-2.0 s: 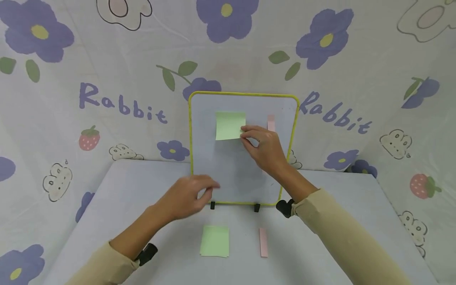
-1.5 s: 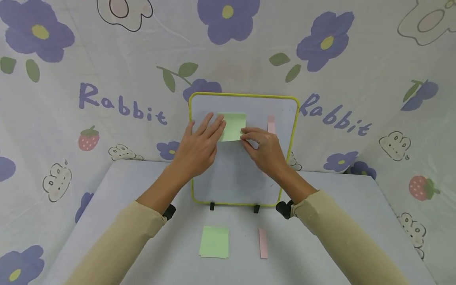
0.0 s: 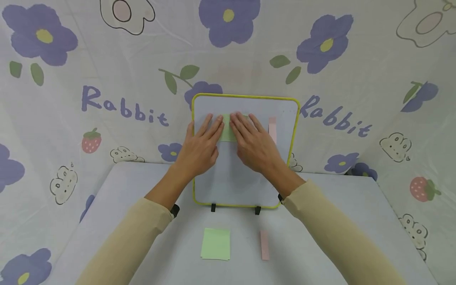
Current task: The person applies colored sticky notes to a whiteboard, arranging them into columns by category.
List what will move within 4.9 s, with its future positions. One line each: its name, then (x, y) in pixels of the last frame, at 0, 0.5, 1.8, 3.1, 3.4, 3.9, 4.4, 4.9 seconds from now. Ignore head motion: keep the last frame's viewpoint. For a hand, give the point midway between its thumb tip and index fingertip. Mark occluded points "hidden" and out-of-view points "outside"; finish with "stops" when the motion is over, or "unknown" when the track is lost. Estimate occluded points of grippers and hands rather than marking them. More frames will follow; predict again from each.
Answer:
left hand: (224, 135) (222, 136) (215, 158) (210, 231) (208, 233) stops
right hand: (238, 134) (248, 134) (248, 160) (234, 226) (234, 229) (233, 235) (232, 237) (230, 239)

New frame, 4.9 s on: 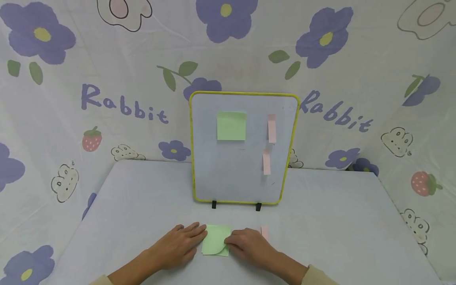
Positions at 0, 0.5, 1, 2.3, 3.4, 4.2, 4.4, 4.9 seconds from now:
green square sticky note: (216, 239) (216, 234) (217, 228) (222, 165) (228, 158) stops
left hand: (208, 231) (208, 230) (209, 230) (210, 230) (210, 229) (212, 174) (217, 160) (219, 160)
right hand: (231, 235) (230, 227) (232, 216) (239, 171) (243, 165) (244, 165) (243, 165) (239, 167)

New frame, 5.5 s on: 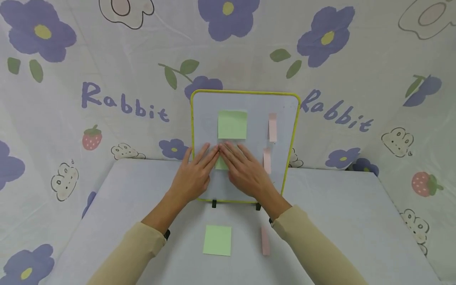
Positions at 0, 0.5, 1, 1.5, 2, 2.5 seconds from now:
right hand: (230, 159) (230, 158) (234, 160) (244, 159) stops

